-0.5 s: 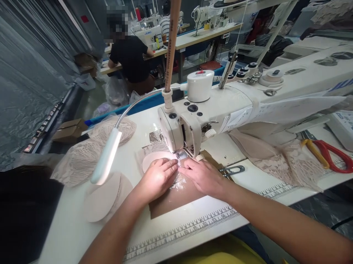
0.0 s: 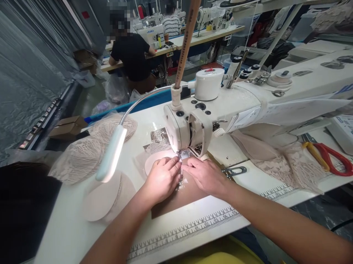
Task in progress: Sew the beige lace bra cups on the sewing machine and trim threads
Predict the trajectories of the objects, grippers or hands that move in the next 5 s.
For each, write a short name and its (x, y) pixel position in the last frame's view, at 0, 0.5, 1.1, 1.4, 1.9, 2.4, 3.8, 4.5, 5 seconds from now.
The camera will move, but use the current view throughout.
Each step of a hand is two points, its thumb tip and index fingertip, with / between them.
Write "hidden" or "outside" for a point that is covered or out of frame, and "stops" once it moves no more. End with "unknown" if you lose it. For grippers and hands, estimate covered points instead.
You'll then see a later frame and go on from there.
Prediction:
beige lace bra cup with foam pad: (158, 163) (162, 165) (159, 163) (159, 162) (161, 160) (159, 157) (144, 154) stops
beige lace bra cup with foam pad: (106, 197) (106, 197) (106, 197) (106, 197) (106, 197) (106, 197) (106, 197) (161, 247) (177, 190)
left hand: (181, 174)/(183, 163) (174, 175)/(179, 170) (178, 173)/(182, 168) (180, 171)/(183, 165) (178, 174)/(180, 166) (179, 174)/(182, 168) (157, 159)/(151, 145) (146, 234)/(148, 207) (167, 165)/(169, 164)
right hand: (192, 170)/(184, 169) (193, 169)/(183, 168) (192, 172)/(185, 172) (194, 172)/(185, 171) (193, 164)/(184, 160) (191, 169)/(185, 170) (188, 169)/(182, 167) (190, 169)/(183, 167) (189, 179)/(190, 184)

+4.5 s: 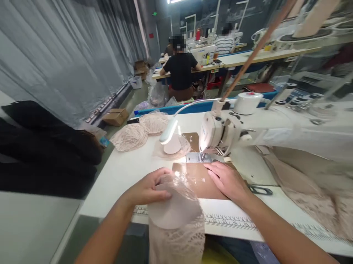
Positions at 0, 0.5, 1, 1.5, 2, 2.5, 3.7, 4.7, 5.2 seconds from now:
beige lace bra cup with foam pad: (175, 210) (193, 184) (197, 189) (198, 189) (194, 186) (190, 179) (188, 178) (187, 174) (188, 168)
left hand: (170, 191)/(174, 180) (192, 161)/(193, 161) (191, 159)/(191, 162) (202, 173)/(205, 169) (200, 173)/(203, 160) (194, 166)/(202, 163) (197, 170)/(206, 168) (198, 167)/(205, 163) (197, 170)/(200, 159)
right hand: (212, 170)/(205, 167) (208, 177)/(209, 183) (209, 174)/(209, 179) (208, 173)/(204, 167) (208, 170)/(206, 165) (216, 167)/(208, 166) (213, 170)/(206, 170) (213, 168)/(206, 169) (214, 169)/(205, 166)

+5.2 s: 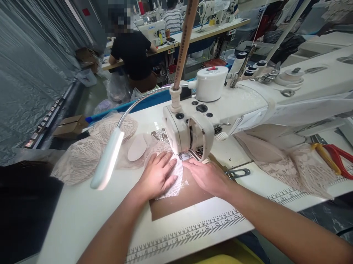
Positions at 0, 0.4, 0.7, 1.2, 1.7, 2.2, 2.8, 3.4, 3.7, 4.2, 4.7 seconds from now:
beige lace bra cup with foam pad: (167, 173) (163, 166) (164, 168) (164, 166) (164, 166) (163, 165) (163, 165) (163, 166) (164, 165) stops
left hand: (176, 176)/(177, 160) (176, 182)/(175, 175) (171, 173)/(168, 181) (179, 182)/(183, 170) (180, 184)/(181, 168) (177, 187)/(182, 179) (178, 191)/(185, 180) (180, 194)/(188, 184) (178, 184)/(184, 176) (174, 175)/(181, 163) (173, 175)/(183, 166)
right hand: (193, 168)/(183, 167) (193, 168)/(183, 168) (193, 169)/(184, 170) (194, 173)/(185, 170) (196, 170)/(182, 164) (195, 181)/(183, 183) (194, 184)/(183, 186) (196, 180)/(185, 182) (195, 183)/(188, 185) (197, 183)/(190, 185) (194, 175)/(188, 177)

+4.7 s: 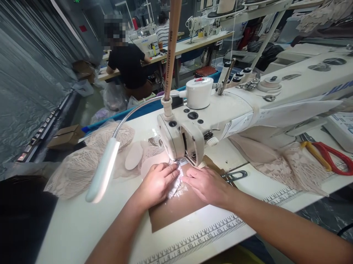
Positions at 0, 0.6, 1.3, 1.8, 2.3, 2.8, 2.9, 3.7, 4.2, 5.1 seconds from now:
beige lace bra cup with foam pad: (162, 169) (157, 165) (156, 163) (156, 163) (164, 182) (163, 181) (163, 183) (158, 185) (163, 189) (163, 181)
left hand: (171, 181)/(181, 172) (167, 174)/(179, 166) (165, 175)/(174, 164) (167, 173)/(173, 163) (177, 186)/(175, 185) (180, 187)/(182, 170) (181, 196)/(183, 176) (164, 177)/(159, 185) unknown
right hand: (193, 181)/(186, 183) (191, 173)/(180, 169) (189, 173)/(180, 170) (190, 173)/(180, 170) (191, 172)/(182, 170) (191, 174)/(182, 172) (191, 174)/(182, 172) (175, 199)/(174, 180) (184, 194)/(182, 194) (196, 196)/(189, 192)

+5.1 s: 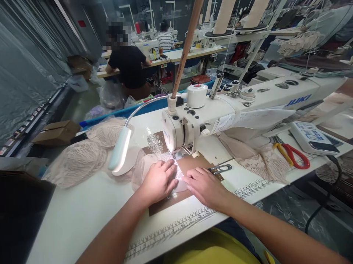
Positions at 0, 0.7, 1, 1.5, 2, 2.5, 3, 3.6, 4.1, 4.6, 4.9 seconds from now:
beige lace bra cup with foam pad: (161, 172) (160, 168) (158, 165) (154, 162) (151, 157) (150, 169) (163, 191) (165, 199) (169, 207) (167, 205) (168, 200)
black thread snips: (221, 169) (221, 169) (221, 169) (221, 169) (221, 169) (221, 169) (212, 171) (210, 167) (181, 174) (181, 175) (184, 171)
left hand: (177, 179)/(178, 167) (177, 176)/(177, 164) (172, 173)/(176, 162) (165, 171)/(173, 164) (159, 167)/(166, 157) (159, 179)/(163, 181) (157, 175)/(154, 160) (162, 177)/(161, 179) (156, 183)/(154, 184) (155, 185)/(157, 169) (149, 176)/(152, 169)
right hand: (189, 184)/(184, 181) (187, 180)/(183, 179) (189, 177)/(182, 175) (188, 175)/(179, 172) (183, 169)/(174, 165) (185, 172)/(177, 169) (219, 174)/(207, 171) (207, 170)/(196, 163) (170, 178)/(177, 183) (173, 178)/(178, 183) (176, 172)/(186, 179)

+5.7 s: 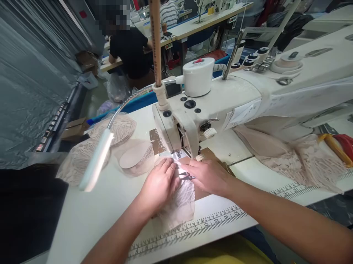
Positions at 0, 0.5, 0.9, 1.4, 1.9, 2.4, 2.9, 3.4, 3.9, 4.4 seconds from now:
beige lace bra cup with foam pad: (175, 192) (170, 183) (168, 180) (166, 175) (165, 172) (163, 170) (163, 170) (162, 170) (179, 212) (184, 218)
black thread snips: (189, 177) (187, 173) (188, 174) (189, 179) (189, 175) (189, 179) (188, 176) (191, 167) (190, 177) (193, 182)
left hand: (177, 176)/(178, 166) (176, 170)/(173, 163) (173, 173)/(178, 162) (172, 169)/(177, 161) (169, 167)/(175, 158) (171, 172)/(179, 164) (175, 173)/(180, 162) (173, 172)/(174, 157) (172, 225)/(173, 196) (166, 189)/(165, 190)
right hand: (190, 175)/(181, 169) (189, 172)/(182, 163) (190, 173)/(185, 168) (195, 175)/(182, 170) (194, 171)/(182, 165) (195, 174)/(182, 171) (193, 172)/(183, 167) (189, 167)/(183, 162) (185, 179)/(176, 167) (190, 184)/(175, 172)

